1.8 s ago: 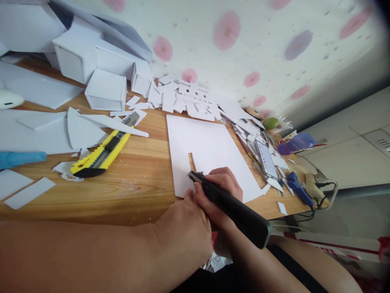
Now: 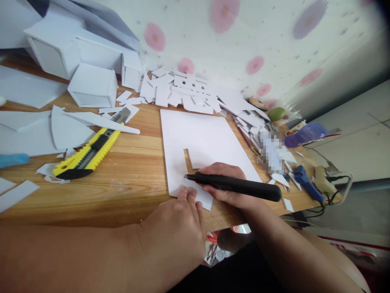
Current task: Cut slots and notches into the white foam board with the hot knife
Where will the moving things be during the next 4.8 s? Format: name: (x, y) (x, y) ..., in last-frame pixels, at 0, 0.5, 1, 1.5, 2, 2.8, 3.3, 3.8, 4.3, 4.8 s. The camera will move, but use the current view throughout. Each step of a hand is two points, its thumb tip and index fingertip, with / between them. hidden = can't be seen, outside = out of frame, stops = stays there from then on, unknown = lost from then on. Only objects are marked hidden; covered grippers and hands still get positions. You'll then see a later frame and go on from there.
white foam board sheet: (204, 146) (204, 146) (204, 146) (204, 146) (204, 146) (183, 142) (230, 113) (227, 125) (225, 124) (237, 123)
black craft knife: (235, 185) (235, 187) (252, 188) (282, 156) (244, 146) hidden hidden hidden hidden hidden
left hand: (191, 224)/(199, 206) (192, 224)/(199, 206) (193, 223)/(198, 207) (182, 174)/(175, 173) (178, 173)/(168, 159) (144, 181)/(149, 152) unknown
right hand: (205, 191)/(200, 175) (204, 190)/(197, 177) (216, 191)/(211, 183) (271, 172)/(271, 170) (248, 167)/(245, 163) (254, 152)/(251, 143) (280, 156)/(275, 152) (271, 162)/(266, 155) (272, 159)/(266, 155) (284, 166)/(278, 160)

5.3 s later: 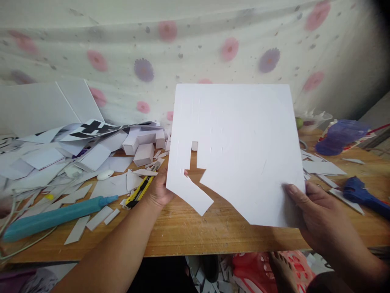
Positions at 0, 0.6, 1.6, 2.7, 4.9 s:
black craft knife: hidden hidden hidden (268, 192) (327, 176)
left hand: (180, 170)/(181, 172) (187, 175)/(193, 172) (180, 168)/(178, 171) outside unknown
right hand: (279, 185)/(280, 181) (279, 183)/(281, 178) (276, 184)/(277, 180) (221, 197)/(218, 180) (319, 174)/(309, 164)

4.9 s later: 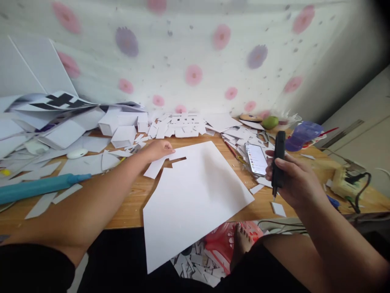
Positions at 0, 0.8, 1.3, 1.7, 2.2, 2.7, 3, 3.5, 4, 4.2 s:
white foam board sheet: hidden (198, 195) (198, 196) (201, 195) (198, 191) (200, 189) (200, 189) (194, 183) stops
black craft knife: (278, 163) (246, 158) (248, 160) (251, 159) (256, 161) (261, 168) (263, 171) (271, 165) (256, 180) (228, 242)
right hand: (271, 159)/(267, 153) (230, 160)/(236, 157) (231, 161)/(236, 160) (229, 162)/(237, 161) (233, 164)/(241, 161) (239, 169)/(247, 165) (240, 172)/(245, 169) (242, 167)/(248, 164) (227, 187)/(230, 179) (198, 240)/(191, 224)

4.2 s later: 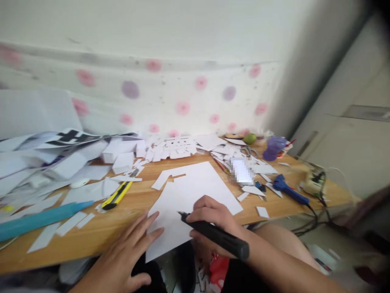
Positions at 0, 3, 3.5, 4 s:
black craft knife: (214, 234) (223, 198) (193, 206) (178, 194)
right hand: (193, 236)/(187, 224) (205, 195)/(210, 187) (185, 209)/(189, 195) (171, 198)/(175, 182)

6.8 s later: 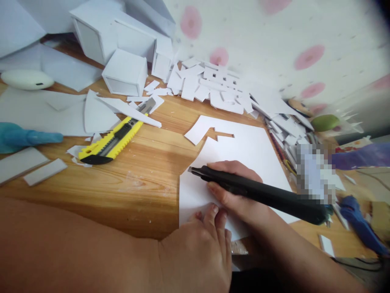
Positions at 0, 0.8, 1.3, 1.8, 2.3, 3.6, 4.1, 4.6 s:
black craft knife: (258, 192) (253, 195) (260, 209) (263, 207) (263, 212) (261, 225) (267, 234) (269, 235)
left hand: (220, 248)/(228, 230) (224, 255)/(229, 229) (219, 247)/(226, 230) (220, 253)/(229, 228) (220, 255)/(230, 230) (228, 259)/(228, 228) (223, 258)/(225, 230) (223, 260)/(228, 232)
right hand: (207, 184)/(204, 172) (205, 187)/(200, 177) (210, 191)/(205, 183) (210, 189)/(207, 178) (208, 191)/(205, 179) (208, 198)/(206, 188) (212, 202)/(209, 194) (215, 204)/(213, 195)

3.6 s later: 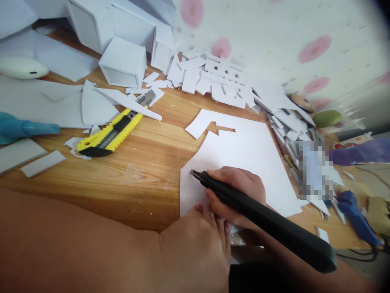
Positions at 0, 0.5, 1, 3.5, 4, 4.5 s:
black craft knife: (262, 216) (267, 225) (270, 226) (255, 214) (257, 212) (300, 182)
right hand: (209, 191)/(207, 181) (213, 195)/(210, 187) (216, 197)/(213, 188) (203, 185)/(201, 177) (211, 191)/(206, 186) (263, 181)/(255, 171)

